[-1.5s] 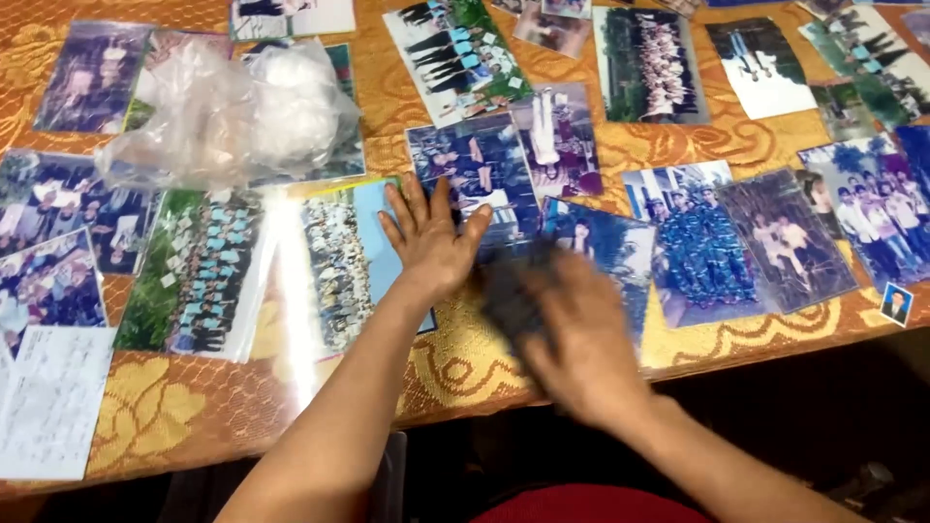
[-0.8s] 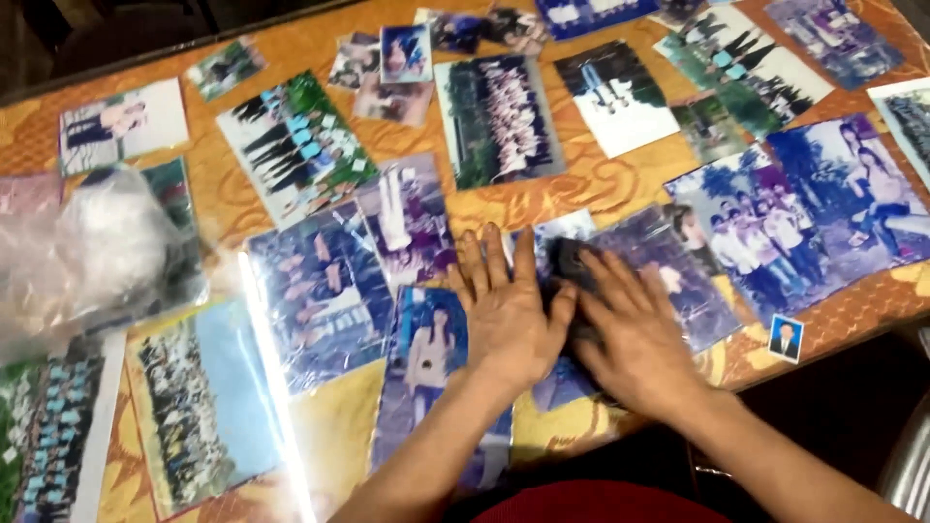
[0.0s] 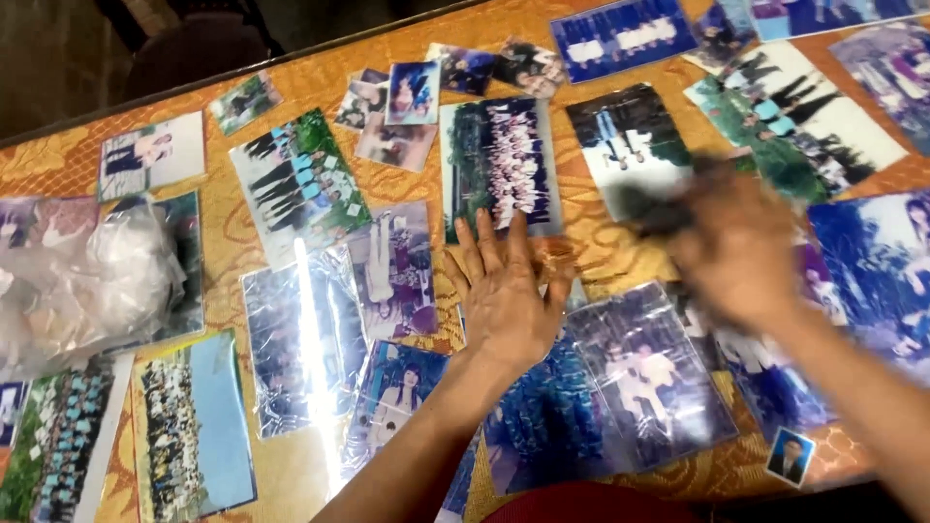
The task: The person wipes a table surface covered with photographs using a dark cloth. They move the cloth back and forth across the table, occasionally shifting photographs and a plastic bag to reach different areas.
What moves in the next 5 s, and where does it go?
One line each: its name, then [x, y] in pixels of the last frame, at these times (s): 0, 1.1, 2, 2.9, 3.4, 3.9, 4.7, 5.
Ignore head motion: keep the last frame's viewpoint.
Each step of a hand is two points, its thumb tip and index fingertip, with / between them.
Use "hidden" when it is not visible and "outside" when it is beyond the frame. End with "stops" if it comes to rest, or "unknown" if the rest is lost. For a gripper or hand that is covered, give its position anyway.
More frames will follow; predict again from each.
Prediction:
dark patterned cloth: [676, 211] [589, 208] [536, 224] [384, 329] [349, 319] [134, 403] [72, 307] [112, 305]
clear plastic bag with white contents: [84, 283] [84, 283] [84, 283] [111, 293] [11, 380] outside stops
left hand: [567, 269]/[516, 217] [557, 303]/[502, 229] [333, 407]/[318, 342] [45, 315]/[43, 320] unknown
right hand: [668, 237]/[671, 194] [605, 248]/[590, 200] [530, 235]/[545, 194] [402, 359]/[416, 308] [366, 344]/[381, 301] [126, 334]/[159, 284] [227, 327]/[261, 283] [235, 319]/[265, 276]

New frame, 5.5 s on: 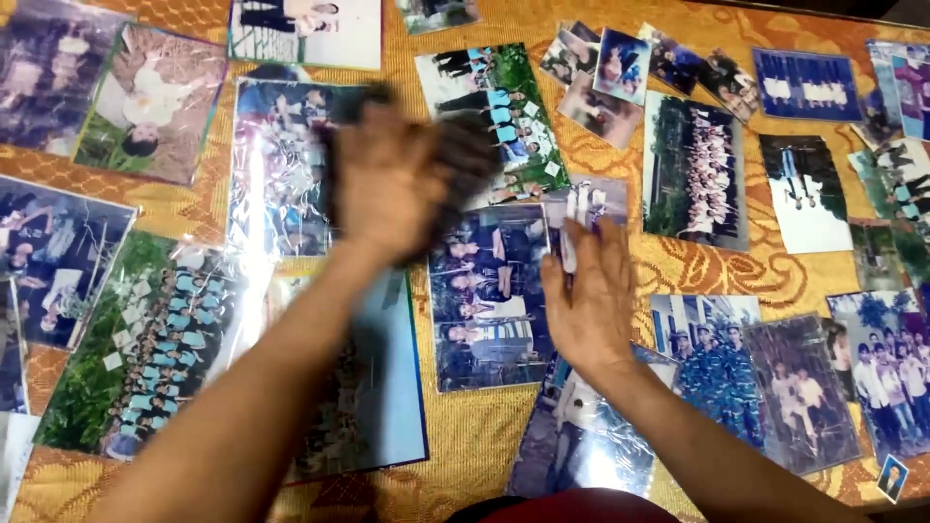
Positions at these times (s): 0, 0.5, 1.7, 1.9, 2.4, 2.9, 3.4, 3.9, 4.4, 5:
dark patterned cloth: [414, 171] [305, 345] [552, 288] [552, 288] [544, 296] [706, 262] [520, 303] [689, 155] [682, 190] [528, 242]
left hand: [439, 175]/[436, 121] [355, 320]/[304, 277] [879, 439]/[917, 362] [849, 400]/[886, 341] [818, 362]/[855, 327] [623, 291]/[628, 249] [587, 250]/[551, 210] [555, 220]/[500, 169] [550, 225]/[499, 187] [526, 275]/[497, 217]
right hand: [551, 255]/[567, 221] [531, 298]/[537, 257] [808, 139]/[808, 140] [832, 189]/[828, 175] [544, 267]/[540, 225] [684, 256]/[708, 223] [506, 319]/[506, 242] [656, 143]/[697, 128] [654, 223]/[664, 176] [523, 254]/[529, 196]

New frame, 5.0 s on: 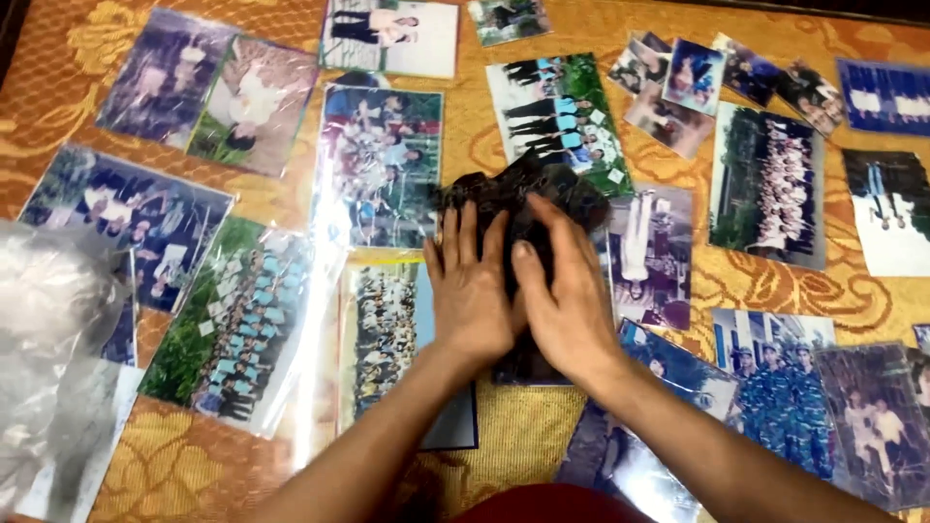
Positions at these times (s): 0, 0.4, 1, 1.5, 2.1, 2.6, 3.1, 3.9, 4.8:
dark patterned cloth: [520, 240] [248, 107] [390, 259] [165, 163] [360, 304] [456, 265] [696, 288] hidden [632, 89]
left hand: [528, 273]/[503, 217] [258, 135]/[211, 93] [431, 294]/[413, 237] [216, 174]/[161, 148] [408, 334]/[360, 267] [506, 294]/[446, 233] [579, 288]/[530, 247] [632, 299]/[581, 237] [574, 187]/[524, 144]
right hand: [517, 252]/[526, 197] [476, 278]/[486, 222] [467, 274]/[479, 235] [468, 280]/[473, 226] [479, 289]/[482, 231] [586, 300]/[603, 254] [633, 340]/[642, 286] unknown

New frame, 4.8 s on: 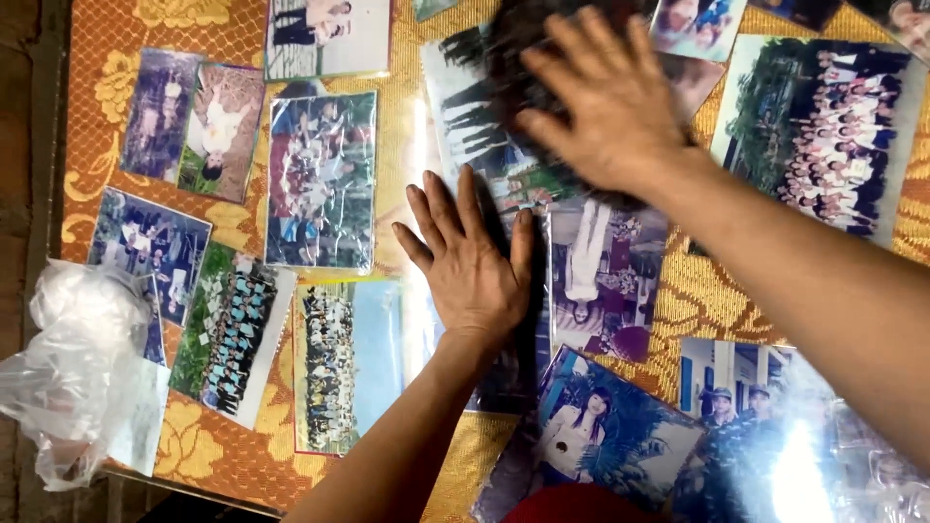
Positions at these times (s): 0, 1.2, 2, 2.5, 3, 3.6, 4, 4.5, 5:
dark patterned cloth: [574, 87] outside outside [772, 391] [589, 511] [570, 241] [458, 133] [491, 405] [447, 349]
left hand: [523, 218]/[461, 171] [512, 213]/[453, 171] [530, 228]/[460, 164] [530, 306]/[483, 245] outside/[607, 422] [591, 256]/[575, 180] [480, 135]/[437, 84] [504, 422]/[495, 339] [474, 356]/[418, 293]
right hand: [516, 115]/[529, 52] [911, 497]/outside outside [664, 403]/[726, 362] [710, 396]/[699, 374] [699, 370]/[747, 331] [687, 367]/[739, 325] [680, 369]/[733, 322] [678, 364]/[734, 323]

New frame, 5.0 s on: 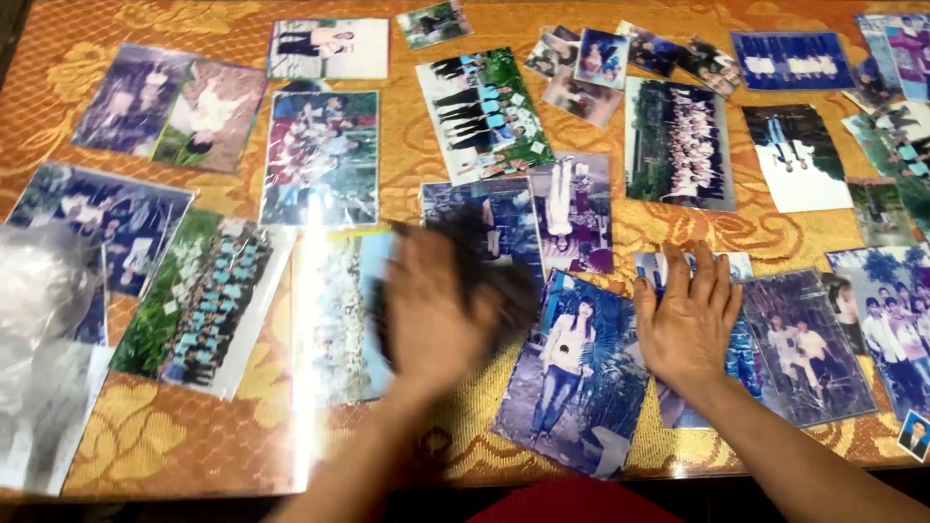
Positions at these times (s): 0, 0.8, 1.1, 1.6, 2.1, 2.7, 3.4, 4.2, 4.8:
dark patterned cloth: [458, 291] [299, 395] [317, 433] [561, 370] [869, 356] [905, 305] [887, 310] [925, 214] [879, 146]
left hand: [481, 296]/[432, 238] [332, 382]/[256, 340] [248, 391]/[219, 353] [460, 419]/[410, 367] [701, 448]/[635, 339] [734, 461]/[657, 343] [734, 400]/[716, 308] [884, 352]/[834, 238] [851, 374]/[837, 258]
right hand: [640, 286]/[671, 251] [462, 344]/[479, 286] [340, 401]/[341, 337] [553, 425]/[520, 365] [810, 345]/[834, 318] [884, 292]/[913, 277] [836, 322]/[855, 287] [875, 215]/[885, 191] [856, 148]/[860, 123]

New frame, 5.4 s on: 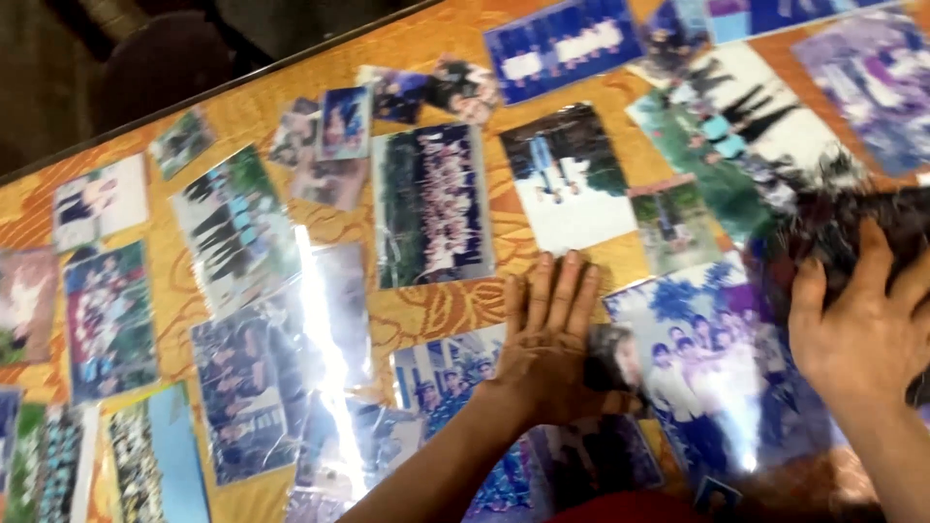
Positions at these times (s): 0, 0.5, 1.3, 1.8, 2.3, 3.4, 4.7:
dark patterned cloth: [857, 269] [892, 173] [761, 160] [448, 408] [611, 270] [357, 427] outside
left hand: [631, 408]/[595, 271] [634, 398]/[587, 262] [500, 351]/[470, 284] [366, 416]/[302, 395] [387, 448]/[310, 408] [394, 488]/[280, 428] [243, 520]/outside
right hand: [812, 265]/[874, 223] [883, 173]/outside [700, 172]/[741, 141] [455, 473]/[422, 420] [562, 294]/[594, 242] [345, 480]/[344, 416] [359, 467]/[355, 411]

